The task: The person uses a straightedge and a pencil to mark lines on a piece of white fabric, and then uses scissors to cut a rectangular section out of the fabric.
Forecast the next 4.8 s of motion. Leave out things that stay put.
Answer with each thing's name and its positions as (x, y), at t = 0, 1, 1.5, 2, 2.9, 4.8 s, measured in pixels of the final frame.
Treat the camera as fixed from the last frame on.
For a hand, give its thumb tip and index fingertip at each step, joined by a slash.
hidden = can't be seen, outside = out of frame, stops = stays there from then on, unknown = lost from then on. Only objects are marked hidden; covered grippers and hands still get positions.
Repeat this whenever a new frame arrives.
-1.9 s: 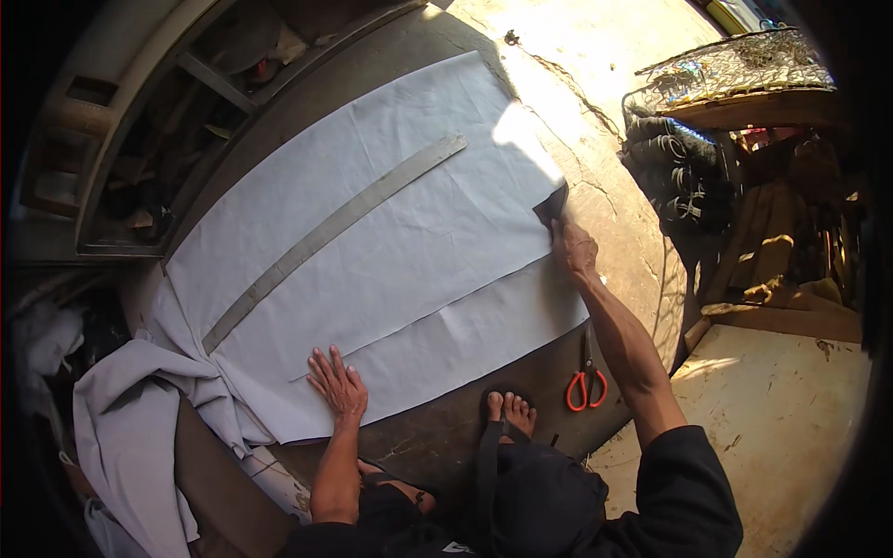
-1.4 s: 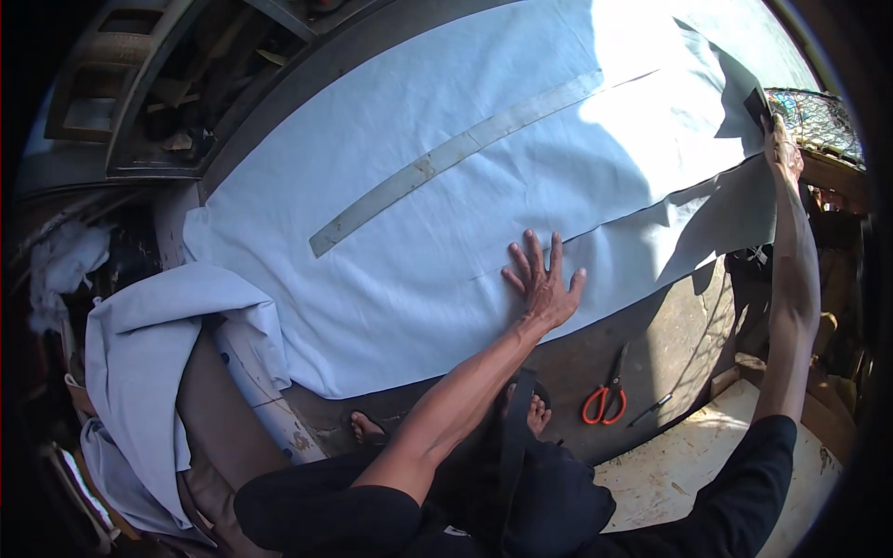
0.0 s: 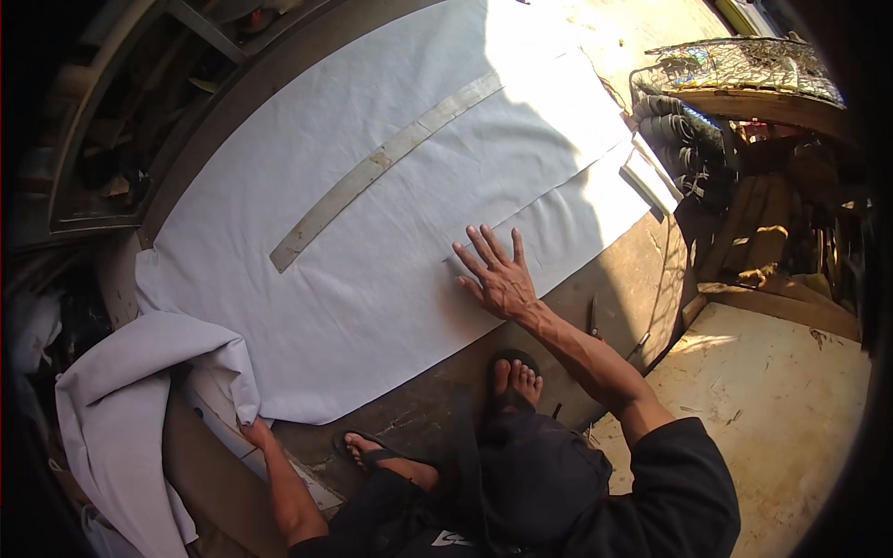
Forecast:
white fabric sheet with brown reverse side: (398, 230) (374, 249) (362, 264) (357, 269) (376, 260) (358, 282)
left hand: (246, 404)/(234, 404) (268, 438)/(280, 453) (293, 421)/(300, 426) (288, 438)/(290, 437) (303, 434)/(304, 433) (278, 445)/(281, 438)
right hand: (462, 280)/(457, 245) (488, 281)/(480, 246) (407, 385)/(390, 378) (408, 388)/(393, 383) (414, 392)/(409, 387) (280, 301)/(266, 281)

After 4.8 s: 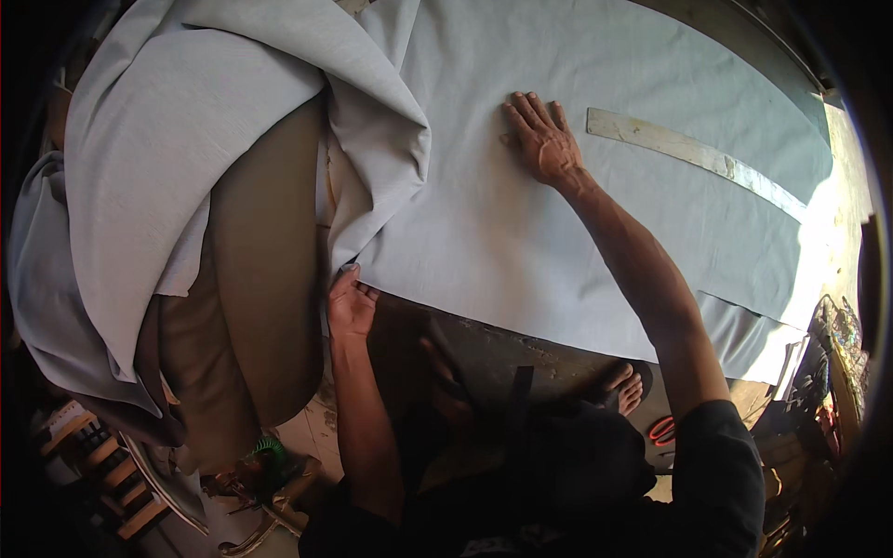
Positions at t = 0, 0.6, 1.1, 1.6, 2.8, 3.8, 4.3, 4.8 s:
white fabric sheet with brown reverse side: (572, 188) (578, 187) (592, 180) (606, 192) (595, 187) stops
long metal straightedge: (712, 158) (712, 158) (712, 158) (712, 158) (712, 158) (616, 318) (718, 154) (718, 154)
left hand: (350, 261)/(355, 254) (382, 288)/(377, 283) (363, 280)/(359, 280) (319, 260)/(318, 252) (496, 140)/(488, 111) (478, 93)/(467, 88) (407, 158)/(394, 135) (423, 180)/(407, 155)
right hand: (509, 133)/(510, 103) (465, 166)/(461, 131) (513, 345)/(518, 339) (624, 332)/(613, 334) (706, 169)/(713, 137) (572, 322)/(562, 306) (689, 186)/(700, 156) (722, 264)/(737, 243)

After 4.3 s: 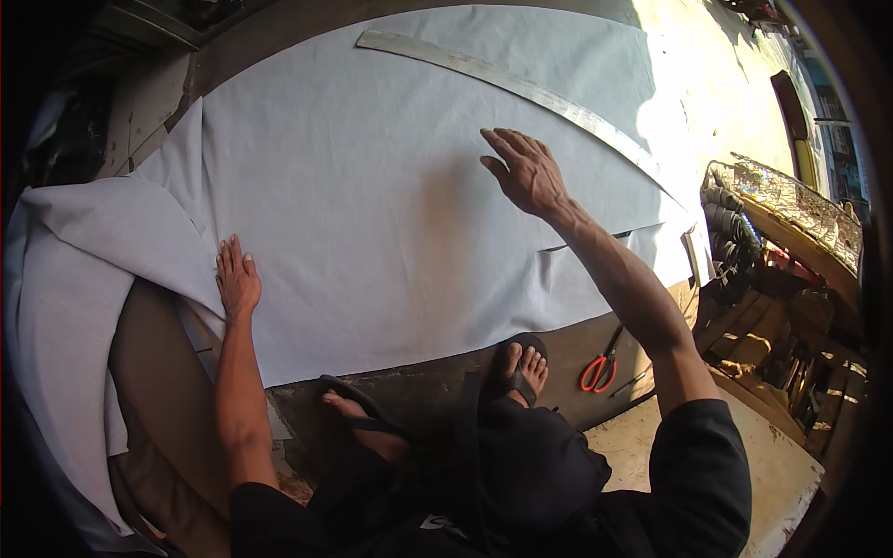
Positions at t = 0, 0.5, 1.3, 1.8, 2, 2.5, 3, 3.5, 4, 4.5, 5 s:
white fabric sheet with brown reverse side: (405, 209) (405, 209) (480, 186) (496, 188) (497, 184) (594, 204) (600, 237) (466, 218) (471, 173) (441, 171) (448, 166)
left hand: (249, 253)/(234, 236) (269, 267)/(250, 250) (481, 273)/(491, 254) (576, 318)/(594, 293) (573, 317)/(592, 292) (571, 319)/(592, 292) (571, 314)/(594, 289) (576, 317)/(595, 294) (566, 324)/(578, 300) (562, 328)/(571, 304) (566, 330)/(573, 307)
right hand: (494, 157)/(494, 121) (572, 206)/(577, 179) (777, 258)/(784, 259) (774, 243)/(779, 252) (776, 243)/(775, 252) (828, 248)/(825, 243) unknown

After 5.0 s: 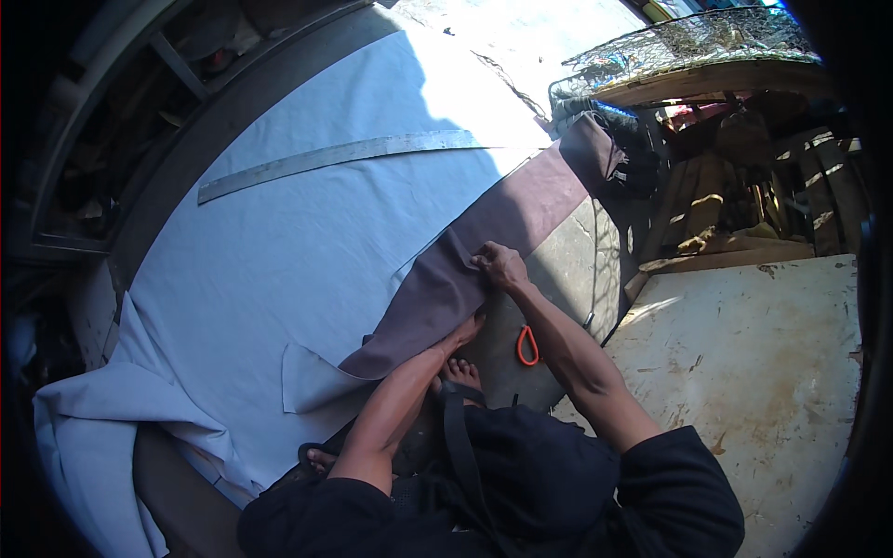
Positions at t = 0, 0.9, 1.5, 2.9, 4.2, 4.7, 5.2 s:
white fabric sheet with brown reverse side: (321, 251) (315, 270) (306, 273) (311, 284) (319, 265) stops
left hand: (481, 324)/(478, 300) (297, 379)/(265, 379) (317, 398)/(304, 380) (268, 418)/(263, 417) (318, 384)/(290, 372) (318, 386)/(292, 374) (411, 319)/(397, 289)
right hand: (472, 259)/(480, 254) (475, 258)/(485, 252) (476, 254)/(486, 250) (478, 253)/(488, 248) (399, 316)/(394, 286) (443, 271)/(444, 242) (532, 335)/(540, 317)

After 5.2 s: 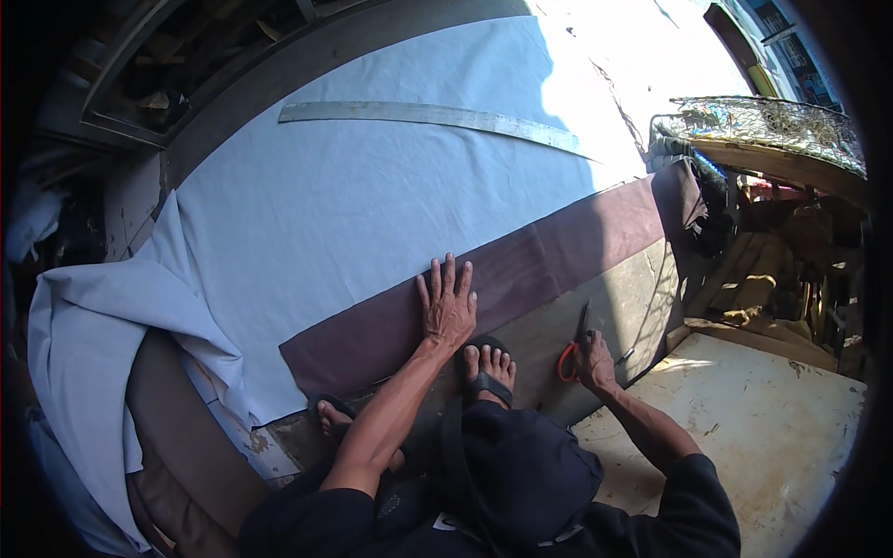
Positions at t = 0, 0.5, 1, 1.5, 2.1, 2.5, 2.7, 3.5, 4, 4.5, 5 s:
orange-handled scissors: (576, 346) (570, 271) (565, 225) (511, 247) (514, 244) (506, 249) (510, 246) (496, 254) (476, 263) (478, 255) (472, 257)
left hand: (466, 301)/(462, 268) (501, 302)/(502, 268) (503, 305)/(504, 271) (489, 314)/(492, 281) (481, 320)/(484, 290) unknown
right hand: (570, 352)/(582, 337) (577, 284)/(591, 269) (562, 226)/(579, 220) (505, 253)/(518, 241) (508, 256)/(515, 239) (501, 258)/(509, 242) (498, 256)/(508, 242) (485, 261)/(496, 251) (464, 266)/(474, 256) (467, 271)/(476, 252) (459, 274)/(471, 254)

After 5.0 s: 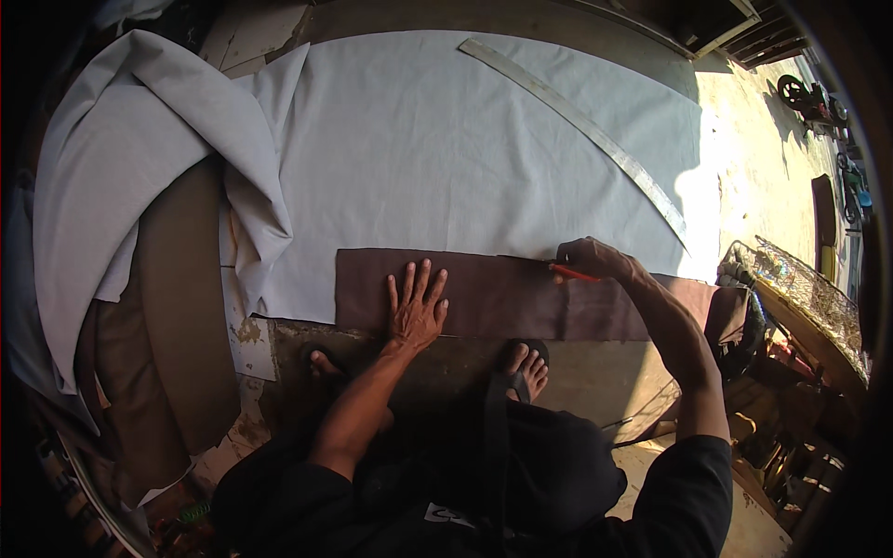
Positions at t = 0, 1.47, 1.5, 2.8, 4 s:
orange-handled scissors: (562, 269) (524, 258) (523, 261) (499, 257) (476, 253)
right hand: (551, 277)/(563, 266) (517, 267)/(526, 256) (515, 268)/(523, 256) (484, 259)/(499, 252) (460, 262)/(476, 251)

